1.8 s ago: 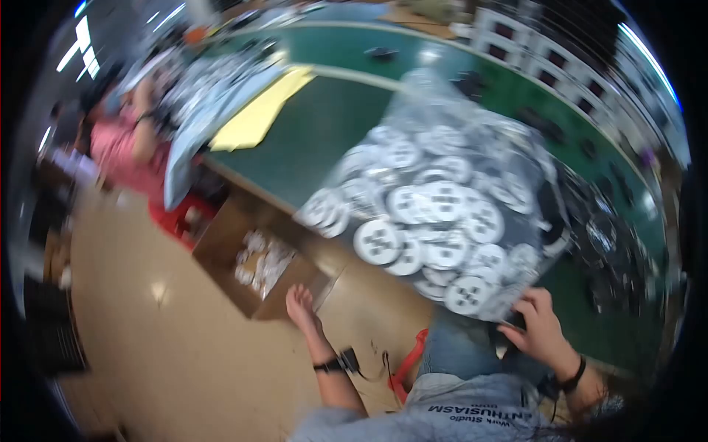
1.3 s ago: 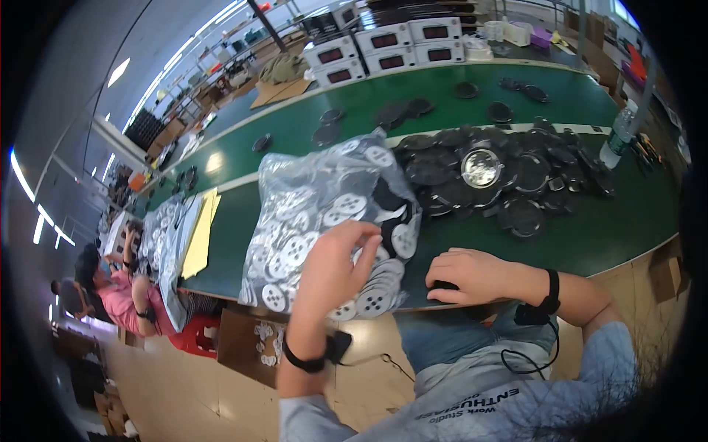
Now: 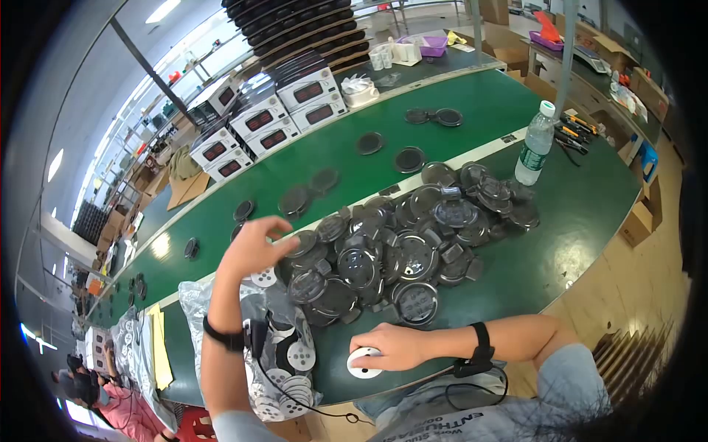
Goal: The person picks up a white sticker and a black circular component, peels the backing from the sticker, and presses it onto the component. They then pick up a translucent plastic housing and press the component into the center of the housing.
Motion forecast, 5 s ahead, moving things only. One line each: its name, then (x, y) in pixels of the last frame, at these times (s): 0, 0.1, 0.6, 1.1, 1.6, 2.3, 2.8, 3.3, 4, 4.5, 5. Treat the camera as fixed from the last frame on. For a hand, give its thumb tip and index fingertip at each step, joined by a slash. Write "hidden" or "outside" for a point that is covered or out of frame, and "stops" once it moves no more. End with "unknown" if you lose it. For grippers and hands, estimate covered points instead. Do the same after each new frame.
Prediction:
black round pad with white adhesive backing: (364, 361) (365, 360) (377, 356) (377, 356) (377, 356) (377, 356) (377, 356) (377, 356) (377, 356) (379, 355) (371, 352)
round plastic housing with black center: (417, 116) (417, 116) (417, 116) (430, 107) (413, 103) (455, 99) (469, 109) stops
translucent round plastic housing: (294, 200) (294, 200) (294, 200) (294, 200) (294, 200) (294, 200) (346, 179) (339, 180) (350, 167) (435, 181) (467, 205)
left hand: (295, 243)/(286, 231) (301, 222)/(291, 210) (383, 385)/(370, 351) (379, 381)/(368, 360) (381, 379)/(362, 356) (373, 378)/(363, 357) (369, 372)/(356, 359) (368, 378)/(356, 365) (372, 378)/(361, 366) (386, 373)/(369, 353) (379, 366)/(364, 350)
right hand: (357, 365)/(356, 359) (360, 366)/(360, 359) (401, 236)/(420, 227) (424, 117)/(432, 102) (405, 94)/(404, 97) (438, 95)/(439, 85) (322, 196)/(318, 183) (306, 202)/(296, 182) (348, 157)/(340, 164) (446, 189)/(431, 175) (412, 301)/(412, 278)

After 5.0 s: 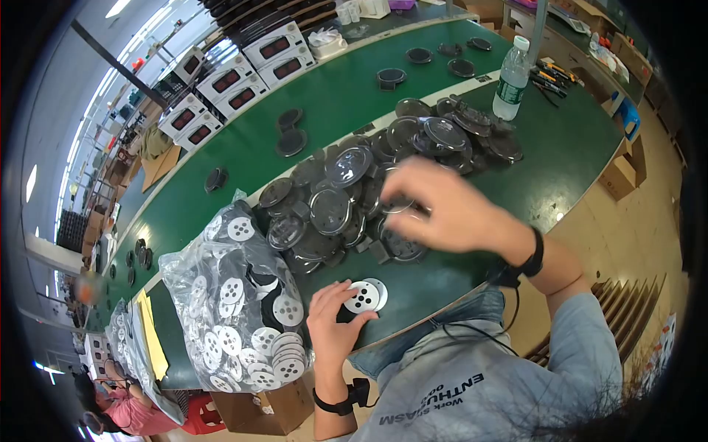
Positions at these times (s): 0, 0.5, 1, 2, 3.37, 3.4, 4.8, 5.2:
black round pad with white adhesive backing: (361, 296) (344, 254) (363, 227) (355, 229) (355, 236) stops
left hand: (372, 310)/(353, 292) (348, 264)/(343, 248) (353, 247)/(349, 227) (355, 244)/(350, 229) (354, 245)/(349, 234) stops
right hand: (399, 223)/(396, 198) (366, 271)/(361, 252) (365, 242)/(359, 228) unknown

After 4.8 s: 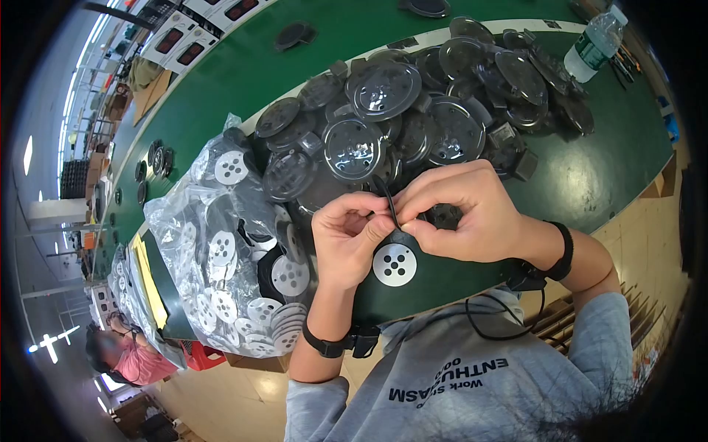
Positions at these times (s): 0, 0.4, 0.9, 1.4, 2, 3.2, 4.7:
black round pad with white adhesive backing: (388, 202) (389, 204) (388, 203) (385, 202) (393, 198) (382, 212) (426, 199)
white round backing paper: hidden hidden hidden hidden hidden (394, 182) (385, 242)
right hand: (416, 224)/(409, 215) (415, 225)/(408, 216) (416, 224)/(411, 214) (414, 225)/(412, 214) (420, 224)/(421, 214) (416, 191)/(409, 182) (459, 189)/(419, 181)

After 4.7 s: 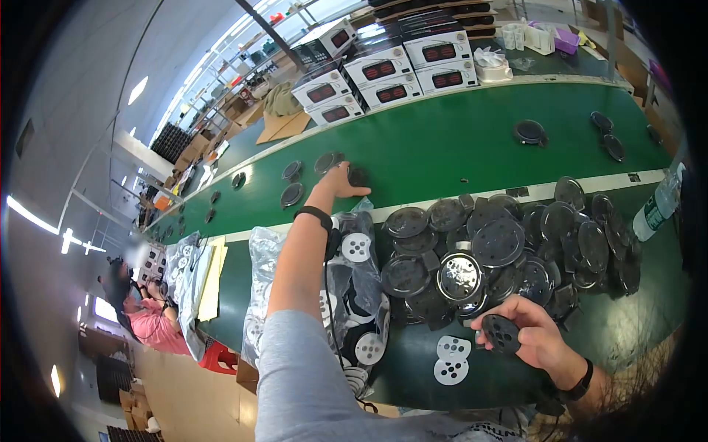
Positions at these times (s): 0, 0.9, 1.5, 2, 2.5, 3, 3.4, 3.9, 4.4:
black round pad with white adhesive backing: (500, 333) (488, 357) (501, 351) (497, 330) (496, 311) (494, 305) (494, 305) (486, 310) (480, 311)
translucent round plastic housing: (356, 177) (421, 265) (433, 318) (466, 301) (482, 307) stops
left hand: (369, 191)/(347, 164) (400, 296)/(420, 265) (426, 337)/(429, 303) (459, 315)/(458, 284) (469, 333)/(465, 297) (473, 338)/(471, 298) (473, 339)/(470, 297) (474, 335)/(471, 296) (472, 330)/(465, 293)
right hand: (521, 332)/(500, 319) (500, 349)/(484, 340) (515, 358)/(501, 332) (495, 346)/(498, 316) (494, 330)/(497, 305) (498, 322)/(497, 299) (499, 321)/(498, 298) (489, 330)/(494, 301) (481, 335)/(487, 306)

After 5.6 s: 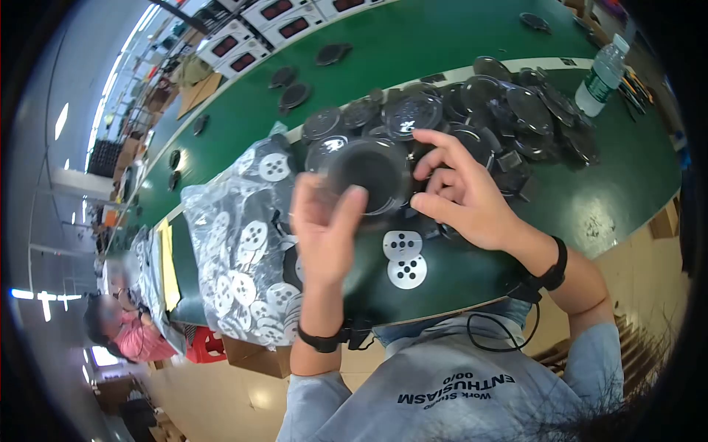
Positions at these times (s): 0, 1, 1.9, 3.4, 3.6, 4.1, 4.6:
black round pad with white adhesive backing: (371, 178) (267, 97) stops
translucent round plastic housing: (371, 178) (269, 98) stops
left hand: (357, 188)/(339, 178) (273, 211)/(260, 207) (385, 232)/(392, 214) (402, 217)/(399, 214) (404, 217)/(400, 215) (402, 218)/(398, 215) (407, 220)/(404, 216)
right hand: (418, 198)/(417, 146) (408, 270)/(403, 259) (420, 234)/(413, 214) (426, 213)/(419, 203) (425, 218)/(419, 206) stops

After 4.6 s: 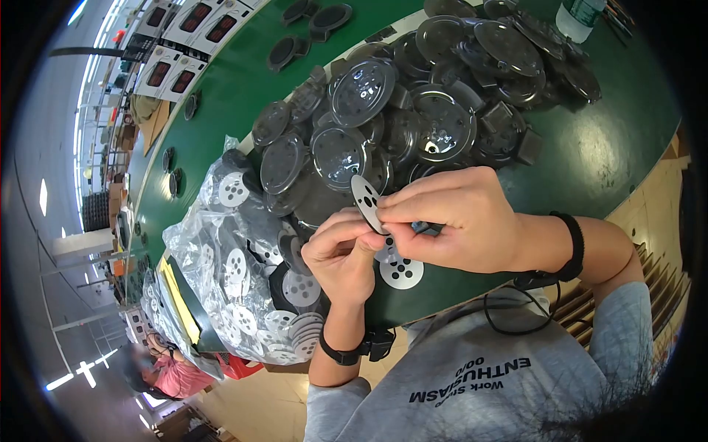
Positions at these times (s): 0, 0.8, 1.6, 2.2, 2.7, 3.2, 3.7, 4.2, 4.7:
black round pad with white adhesive backing: (367, 203) (365, 203) (364, 205) (362, 205) (367, 206) (368, 215) (366, 219) (367, 222) (369, 215)
right hand: (399, 226)/(393, 217) (400, 228)/(396, 221) (398, 230)/(384, 217) (398, 227)/(388, 218) (397, 229)/(402, 220) (399, 238)/(405, 226) (397, 234)/(399, 223) (392, 236)/(395, 226) (400, 237)/(402, 226)

